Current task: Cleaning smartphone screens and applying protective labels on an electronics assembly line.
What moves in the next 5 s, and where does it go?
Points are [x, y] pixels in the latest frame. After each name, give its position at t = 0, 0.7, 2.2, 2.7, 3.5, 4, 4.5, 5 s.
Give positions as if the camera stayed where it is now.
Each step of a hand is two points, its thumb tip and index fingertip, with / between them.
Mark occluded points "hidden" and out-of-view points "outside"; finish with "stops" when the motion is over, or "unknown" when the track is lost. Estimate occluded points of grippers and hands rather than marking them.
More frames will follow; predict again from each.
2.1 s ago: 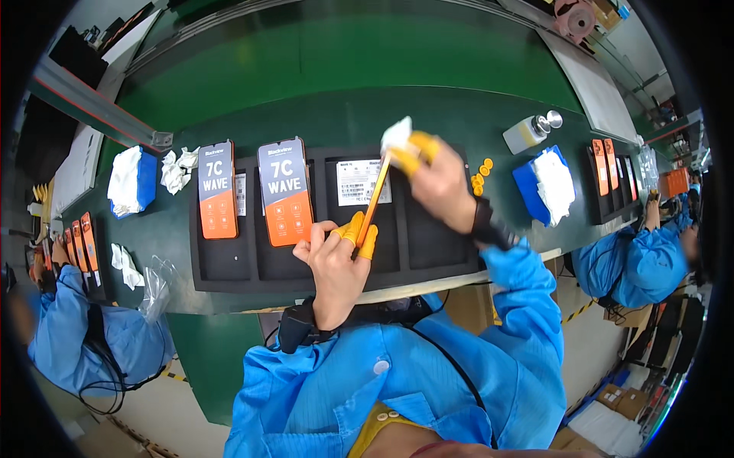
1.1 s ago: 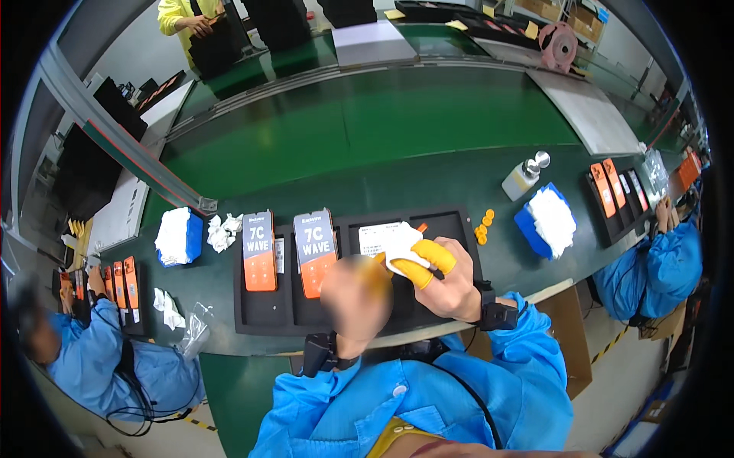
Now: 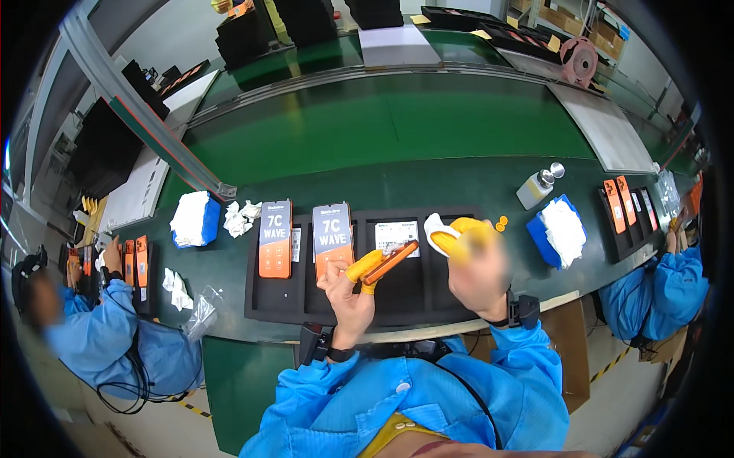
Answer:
orange smartphone: [389, 262] [390, 267] [364, 249] [388, 240] [391, 225] [399, 229] [401, 239] [393, 221]
white cleaning wipe: [437, 231] [445, 225] [380, 299] [410, 209] [399, 234] [392, 259] [454, 202] [447, 275]
left hand: [380, 272]/[371, 258] [377, 273]/[369, 261] [349, 252]/[380, 251] [366, 236]/[391, 232] [372, 227]/[394, 220] [377, 230]/[401, 220] [378, 237]/[395, 233] [407, 242]/[398, 241]
right hand: [453, 254]/[436, 235] [459, 246]/[440, 230] [396, 305]/[380, 305] [417, 223]/[405, 206] [410, 262]/[396, 245] [407, 282]/[396, 268] [464, 231]/[453, 209] [455, 290]/[444, 274]

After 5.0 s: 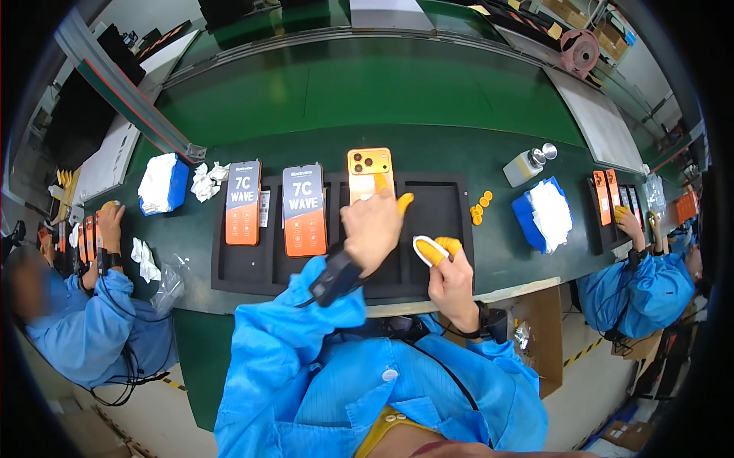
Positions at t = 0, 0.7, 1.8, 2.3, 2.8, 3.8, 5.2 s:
white cleaning wipe: [425, 248] [503, 224] [515, 232] [505, 234] [509, 224] [551, 200] [544, 186]
bunch of yellow finger cots: [481, 207] [481, 207] [472, 214] [474, 202] [482, 184] [440, 176] [526, 201]
left hand: [384, 210]/[374, 208] [303, 263]/[278, 246] [468, 209]/[475, 206] [469, 202]/[476, 200] [482, 181]/[490, 182] [446, 150]/[458, 159] [513, 260]/[515, 247]
right hand: [433, 265]/[423, 247] [505, 233]/[504, 217] [513, 243]/[517, 231] [508, 244]/[509, 233] [505, 230]/[508, 222] [536, 199]/[547, 201] [538, 192]/[549, 196]

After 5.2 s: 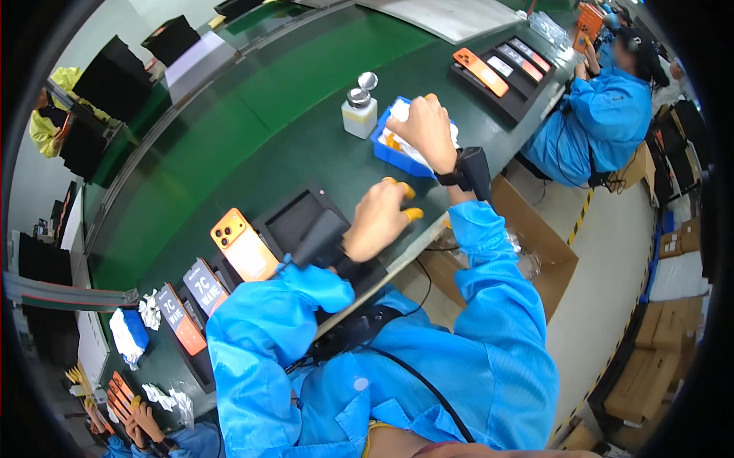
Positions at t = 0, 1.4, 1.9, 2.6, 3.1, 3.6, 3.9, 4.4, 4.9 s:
orange smartphone: [208, 289] [208, 289] [218, 292] [219, 294] [227, 300] [223, 288] [224, 291] [223, 289] [208, 308]
white cleaning wipe: [400, 113] [419, 130] [383, 82] [234, 283] [216, 248] [262, 320] [258, 329] [199, 252] [197, 299]
left hand: [414, 206]/[409, 192] [260, 339]/[253, 329] [253, 322]/[228, 318] [259, 323]/[232, 318] [264, 326]/[246, 325] [265, 327]/[248, 324] [262, 332]/[248, 329] [226, 284]/[221, 287] [217, 317]/[202, 316]
right hand: [398, 123]/[414, 117] [424, 136]/[423, 122] [384, 101]/[377, 91] [256, 290]/[230, 287] [248, 274]/[224, 270] [277, 312]/[257, 316] [274, 318]/[252, 324] [217, 253]/[192, 252] [222, 300]/[187, 307]

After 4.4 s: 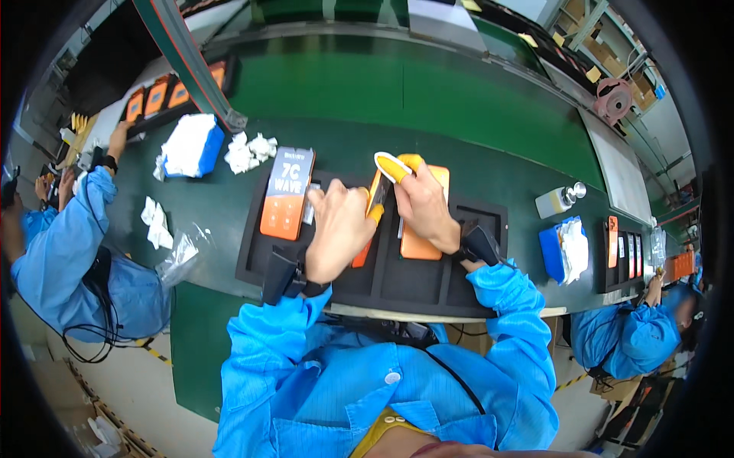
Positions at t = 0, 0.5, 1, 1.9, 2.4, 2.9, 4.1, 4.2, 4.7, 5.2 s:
orange smartphone: [373, 212] [358, 218] [363, 228] [381, 262] [370, 240] [362, 222] [378, 211] [381, 207] [372, 216] [363, 205]
white cleaning wipe: [389, 166] [393, 209] [403, 230] [413, 203] [380, 292] [368, 285] [410, 186] [402, 204] [433, 189] [465, 245]
left hand: [377, 210]/[364, 207] [345, 228]/[335, 215] [341, 238]/[333, 224] [363, 243]/[381, 242] [345, 236]/[371, 232] [343, 225]/[367, 226] [357, 210]/[375, 202] [357, 210]/[376, 201] [350, 208]/[360, 194] [334, 213]/[324, 215]
right hand: [400, 182]/[387, 160] [405, 231]/[387, 208] [411, 268]/[400, 244] [422, 223]/[411, 199] [395, 310]/[382, 303] [387, 291]/[368, 286] [416, 217]/[405, 195] [403, 240]/[391, 220] [440, 219]/[431, 193] [474, 258]/[464, 243]

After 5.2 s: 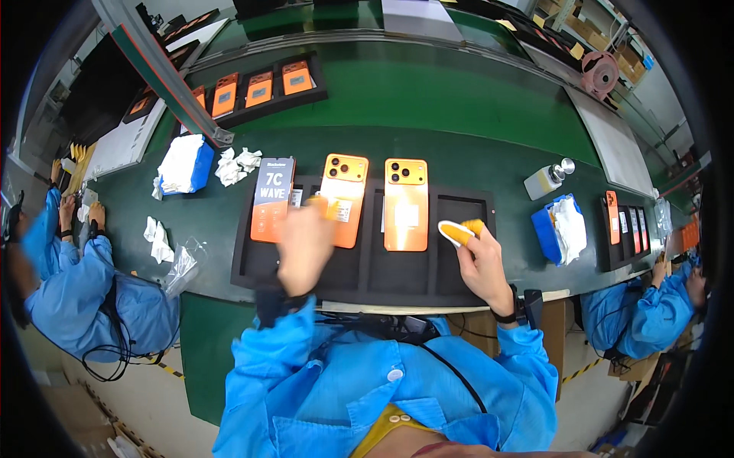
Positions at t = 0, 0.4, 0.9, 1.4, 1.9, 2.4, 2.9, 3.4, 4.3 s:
orange smartphone: [273, 199] [273, 199] [285, 213] [300, 213] [308, 208] [298, 219] [283, 223] [283, 235] [321, 268]
white cleaning wipe: [452, 232] [528, 206] [563, 166] [362, 211] [322, 239] [326, 167] [311, 191] [338, 184] [327, 185]
left hand: [321, 212]/[311, 215] [256, 257]/[246, 242] [289, 262]/[261, 249] [311, 259]/[297, 252] [320, 266]/[305, 258] [313, 262]/[299, 249] [290, 240]/[282, 222] [281, 244]/[272, 238] [312, 240]/[336, 237]
right hand: [463, 245]/[451, 230] [532, 212]/[531, 200] [560, 185]/[559, 171] [386, 222]/[373, 210] [339, 247]/[326, 240] [339, 197]/[322, 185] [332, 216]/[299, 202] [356, 207]/[327, 186] [349, 209]/[319, 190]

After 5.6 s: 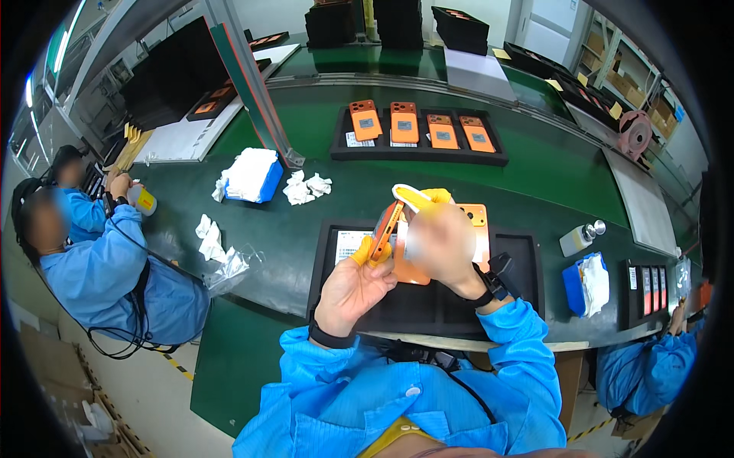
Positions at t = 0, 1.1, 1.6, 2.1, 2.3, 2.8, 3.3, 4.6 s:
orange smartphone: [387, 230] [387, 229] [341, 242] [350, 236] [340, 242] stops
white cleaning wipe: [408, 196] [411, 237] [458, 233] [567, 228] [595, 216] [589, 230] stops
left hand: [366, 241]/[386, 235] [357, 250]/[377, 239] [323, 236]/[324, 220] [362, 269]/[351, 257] [433, 338]/[441, 314] [436, 350]/[432, 323] [428, 342]/[419, 340] [381, 309]/[381, 296]
right hand: [413, 214]/[403, 196] [404, 279]/[395, 259] [425, 248]/[425, 232] [557, 246]/[559, 243] [593, 230]/[594, 225] [470, 228]/[473, 223] [430, 309]/[443, 300] [386, 283]/[386, 274]

